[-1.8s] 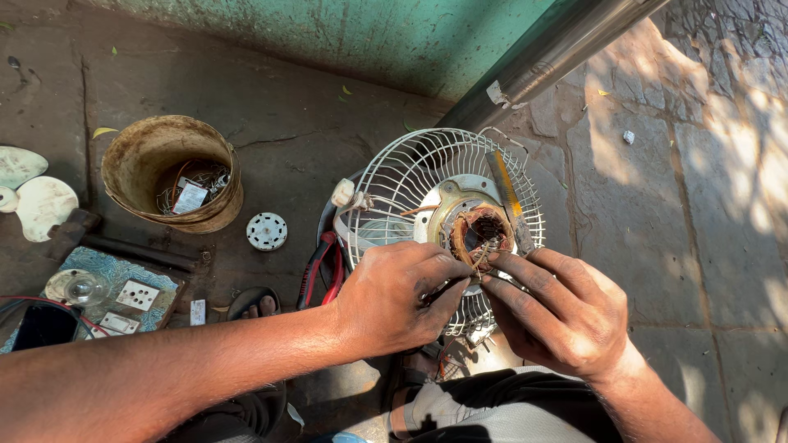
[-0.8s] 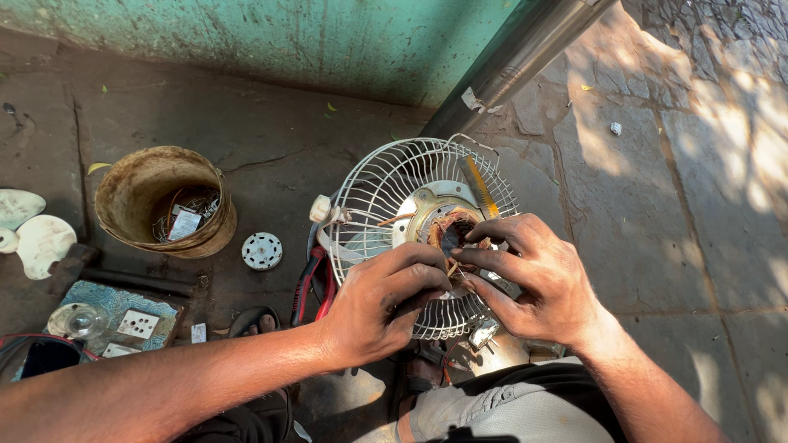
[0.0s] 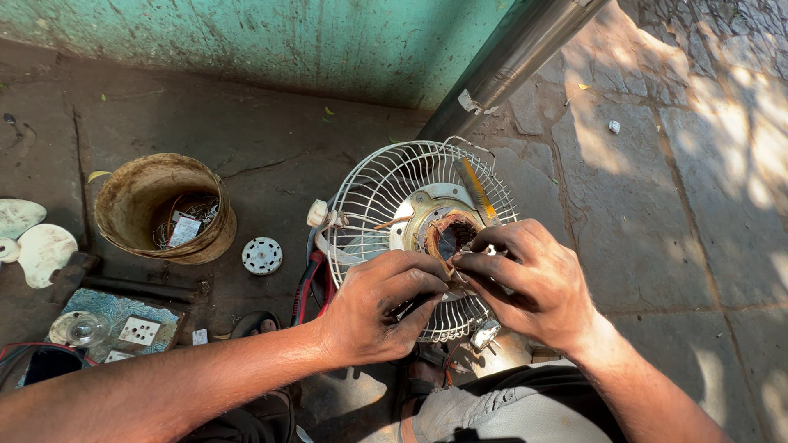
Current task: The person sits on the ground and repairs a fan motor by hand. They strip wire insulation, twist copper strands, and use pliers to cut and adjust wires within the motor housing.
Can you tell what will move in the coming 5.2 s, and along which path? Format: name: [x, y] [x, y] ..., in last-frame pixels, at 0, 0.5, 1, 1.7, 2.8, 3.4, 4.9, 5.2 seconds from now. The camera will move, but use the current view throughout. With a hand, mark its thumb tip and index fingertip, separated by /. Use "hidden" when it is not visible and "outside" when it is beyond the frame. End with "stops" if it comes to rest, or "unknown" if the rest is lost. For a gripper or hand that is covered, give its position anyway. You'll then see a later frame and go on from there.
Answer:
motor lead wire with tan sleeving: [449, 276] [449, 267] [456, 272] [461, 274] [467, 268] [469, 269] [465, 268] [462, 268]
left hand: [438, 304]/[443, 288] [440, 302]/[449, 284] [438, 291]/[446, 271] [453, 289]/[454, 269] [458, 277]/[456, 248] [458, 280]/[456, 247] [455, 278]/[453, 243] [453, 279]/[450, 243]
right hand: [468, 284]/[463, 257] [468, 276]/[467, 250] [476, 288]/[477, 264] [499, 293]/[480, 274] [504, 288]/[479, 275] [502, 287]/[480, 274] [483, 285]/[473, 270] [476, 276]/[475, 269]

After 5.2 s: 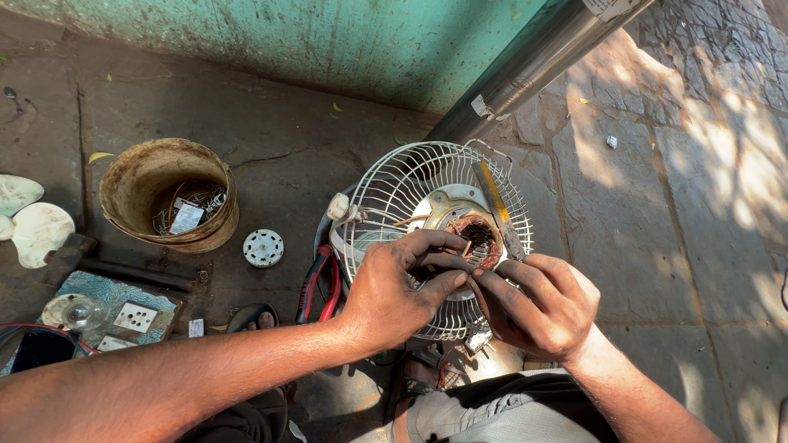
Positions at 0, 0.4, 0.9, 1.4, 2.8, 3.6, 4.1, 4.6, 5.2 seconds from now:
right hand: [483, 278]/[484, 271] [474, 289]/[485, 276] [478, 282]/[483, 265] [481, 292]/[486, 267] [469, 290]/[479, 274] stops

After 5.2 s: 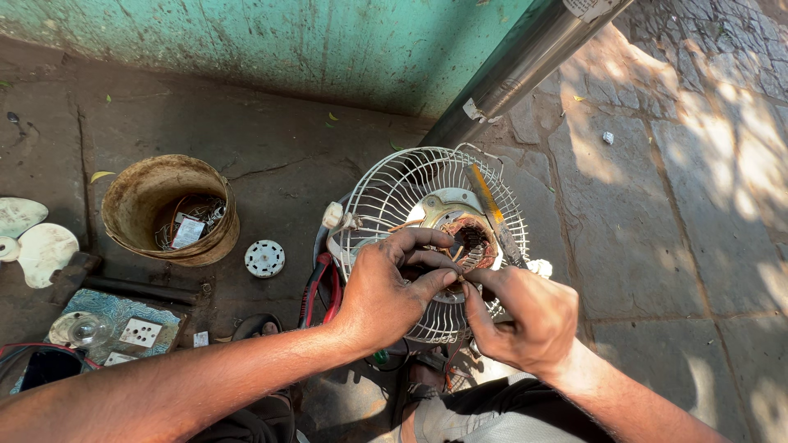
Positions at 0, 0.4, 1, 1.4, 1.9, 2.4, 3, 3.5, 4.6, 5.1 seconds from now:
right hand: [472, 288]/[478, 273] [465, 292]/[478, 271] [467, 291]/[476, 276] [468, 287]/[474, 278] [464, 290]/[478, 270] [459, 289]/[467, 283] [461, 286]/[463, 281] [466, 286]/[473, 276] [468, 279]/[478, 272] [468, 289]/[473, 278]

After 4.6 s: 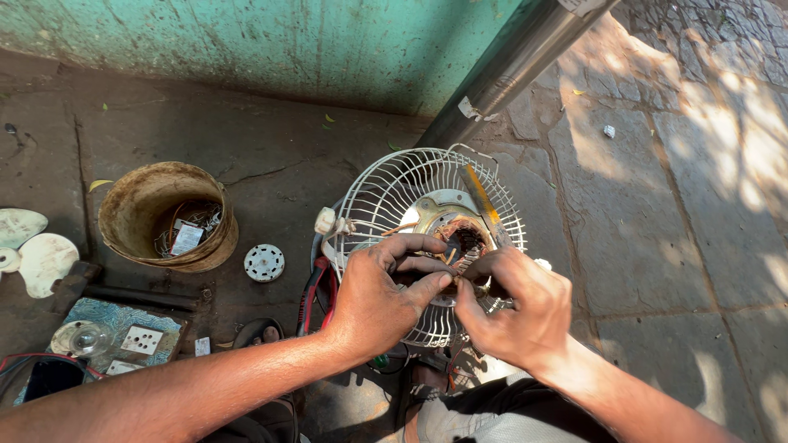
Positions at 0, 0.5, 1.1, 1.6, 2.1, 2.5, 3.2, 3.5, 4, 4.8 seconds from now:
motor lead wire with tan sleeving: [453, 276] [454, 278] [454, 278] [452, 280] [449, 281] [422, 280] stops
left hand: [445, 279]/[441, 250] [443, 280]/[441, 252] [443, 279]/[441, 250] [440, 282]/[439, 257] [435, 286]/[435, 260] [407, 285]/[403, 262] [388, 275]/[388, 246] [381, 258]/[383, 232] [343, 231]/[342, 205] [237, 405]/[228, 405]
right hand: [466, 280]/[476, 273] [466, 289]/[471, 279] [469, 289]/[469, 275] [458, 292]/[465, 284] [457, 292]/[460, 281] [449, 290]/[453, 278] [488, 263]/[489, 243] [520, 244]/[536, 211] [533, 331]/[534, 306] [487, 349]/[485, 342]

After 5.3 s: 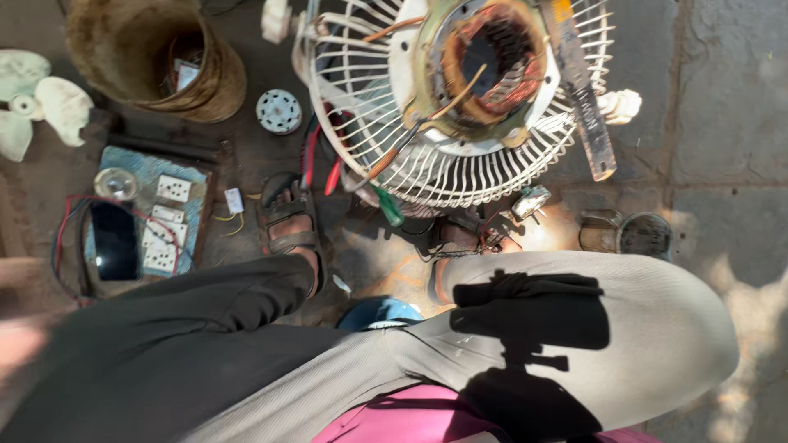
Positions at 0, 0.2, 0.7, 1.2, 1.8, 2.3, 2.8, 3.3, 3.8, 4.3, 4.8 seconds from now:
small orange screwdriver: hidden hidden [620, 255] [438, 402] [389, 377] hidden hidden hidden hidden hidden hidden
thin red wire: hidden hidden hidden [453, 270] [411, 291] [375, 280] [379, 242] [389, 243] [380, 232] [389, 230] [382, 234]
left hand: [264, 288]/[254, 257] [290, 329]/[302, 294] [401, 221]/[390, 224] [466, 277]/[463, 289] [449, 244]/[455, 279] [349, 232]/[368, 219] [275, 178]/[292, 177] [365, 213]/[347, 206] [364, 213]/[347, 202] [366, 231]/[357, 213] [379, 220]/[357, 203]
right hand: [512, 236]/[516, 231] [527, 226]/[533, 219] [617, 271]/[603, 258] [431, 397]/[433, 391] [397, 347]/[391, 384] [438, 302]/[432, 320] [396, 223]/[397, 241] [365, 200]/[378, 207] [361, 206]/[370, 201] [369, 197]/[374, 188] [362, 205]/[372, 198]

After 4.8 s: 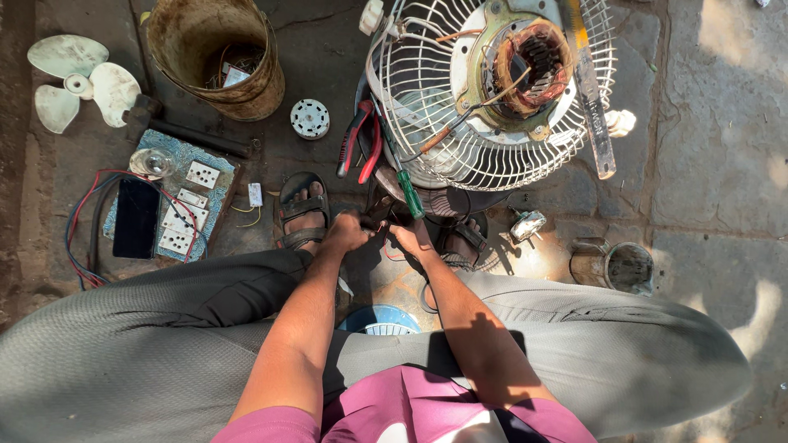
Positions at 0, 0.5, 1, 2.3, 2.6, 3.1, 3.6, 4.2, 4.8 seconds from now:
right hand: [372, 215]/[381, 212] [368, 213]/[380, 216] [398, 225]/[403, 219] [384, 232]/[402, 219] [384, 232]/[398, 221] [387, 242]/[399, 233] [375, 237]/[390, 227] [376, 235]/[392, 233] [391, 244]/[408, 243]

